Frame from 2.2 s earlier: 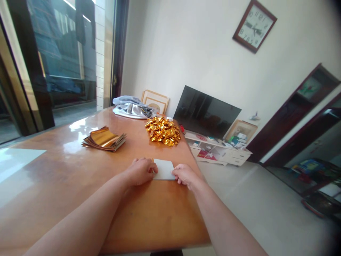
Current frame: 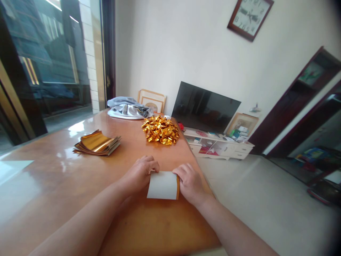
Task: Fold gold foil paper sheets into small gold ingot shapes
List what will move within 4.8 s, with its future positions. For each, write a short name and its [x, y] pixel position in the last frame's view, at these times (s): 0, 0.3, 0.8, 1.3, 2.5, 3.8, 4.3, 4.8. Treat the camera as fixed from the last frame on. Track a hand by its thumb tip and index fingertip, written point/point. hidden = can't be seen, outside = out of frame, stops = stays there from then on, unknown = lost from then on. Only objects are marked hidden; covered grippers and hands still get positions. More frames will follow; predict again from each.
gold foil sheet with white backing: [164, 185] [165, 196] [166, 178] [164, 172] stops
left hand: [152, 174]/[157, 175] [147, 183]/[155, 186] [153, 186]/[153, 187] [155, 180]/[146, 183] [155, 179]/[148, 183] stops
right hand: [178, 176]/[173, 176] [177, 188]/[172, 187] [174, 184]/[178, 190] [173, 181]/[178, 187] [172, 180]/[176, 185] [174, 181]/[177, 187] [175, 179]/[178, 185] [175, 178]/[178, 186]

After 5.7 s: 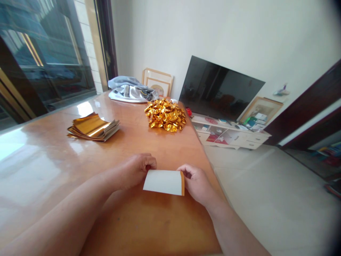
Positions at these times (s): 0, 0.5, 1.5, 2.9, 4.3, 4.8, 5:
gold foil sheet with white backing: [165, 182] [166, 164] [165, 164] [167, 165] [169, 163] stops
left hand: [152, 175]/[152, 177] [157, 171]/[149, 176] [158, 169]/[147, 173] [158, 172]/[161, 176] [168, 176]/[167, 176] stops

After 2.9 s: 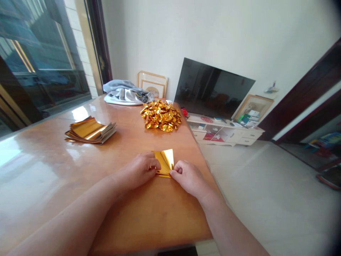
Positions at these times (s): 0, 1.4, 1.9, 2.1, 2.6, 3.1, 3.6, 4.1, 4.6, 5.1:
left hand: [155, 169]/[158, 174] [165, 173]/[164, 173] [167, 172]/[163, 175] [167, 172]/[163, 175] [167, 173]/[162, 177] [159, 175]/[161, 179] [148, 176]/[154, 182] [146, 178]/[152, 180] [154, 175]/[153, 178] [163, 173]/[153, 176]

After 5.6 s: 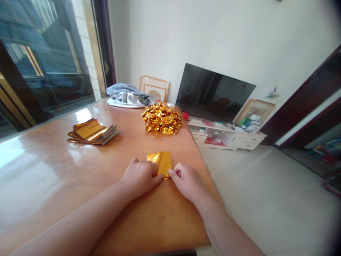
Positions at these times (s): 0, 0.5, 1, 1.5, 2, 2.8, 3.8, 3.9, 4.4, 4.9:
left hand: [164, 176]/[152, 178] [164, 176]/[152, 177] [165, 175]/[152, 178] [157, 176]/[144, 174] [150, 174]/[142, 175] [144, 171]/[149, 175] [146, 173]/[150, 175] [146, 173]/[150, 175] [146, 173]/[149, 177] [154, 175]/[154, 169]
right hand: [171, 172]/[177, 177] [174, 173]/[179, 175] [172, 176]/[168, 174] [173, 180]/[166, 177] [164, 186]/[158, 180] [163, 187]/[158, 183] [160, 187]/[150, 182] [160, 187]/[150, 182] [175, 174]/[170, 170] [174, 172]/[170, 172]

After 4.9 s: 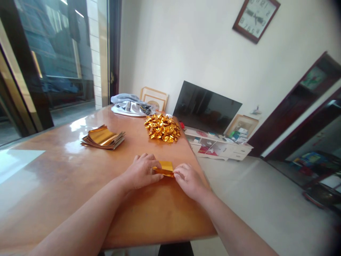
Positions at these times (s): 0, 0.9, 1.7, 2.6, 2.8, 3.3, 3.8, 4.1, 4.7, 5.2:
gold foil sheet with white backing: [165, 169] [162, 169] [162, 176] [161, 185] stops
left hand: [161, 177]/[160, 172] [159, 157]/[156, 162] [161, 164]/[155, 169] [149, 166]/[151, 167] [152, 174]/[156, 176] [154, 173]/[156, 178] [153, 174]/[156, 180] [150, 175]/[155, 179] [157, 184]/[155, 178] [159, 192]/[155, 177]
right hand: [177, 175]/[174, 176] [176, 158]/[172, 159] [173, 166]/[172, 169] [171, 172]/[172, 175] [171, 172]/[172, 175] [173, 170]/[173, 173] [172, 177]/[164, 175] [172, 178]/[165, 174] [176, 198]/[173, 185] [174, 195]/[173, 185]

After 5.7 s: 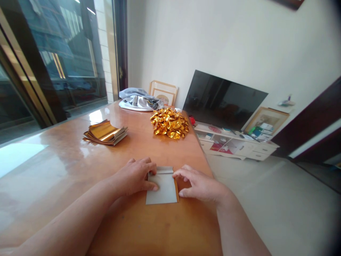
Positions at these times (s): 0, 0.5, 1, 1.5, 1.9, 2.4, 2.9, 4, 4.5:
gold foil sheet with white backing: [162, 186] [163, 186] [164, 174] [161, 174] stops
left hand: [157, 189]/[154, 177] [159, 185]/[154, 177] [161, 167]/[153, 178] [154, 175]/[155, 172] [157, 175]/[155, 172] [155, 177]/[154, 172] [155, 178]/[155, 175] [153, 180]/[149, 175] [155, 178]/[156, 180]
right hand: [182, 195]/[174, 180] [177, 192]/[170, 183] [172, 175]/[177, 182] [171, 178]/[178, 179] [161, 185]/[160, 180] [157, 197]/[159, 184] stops

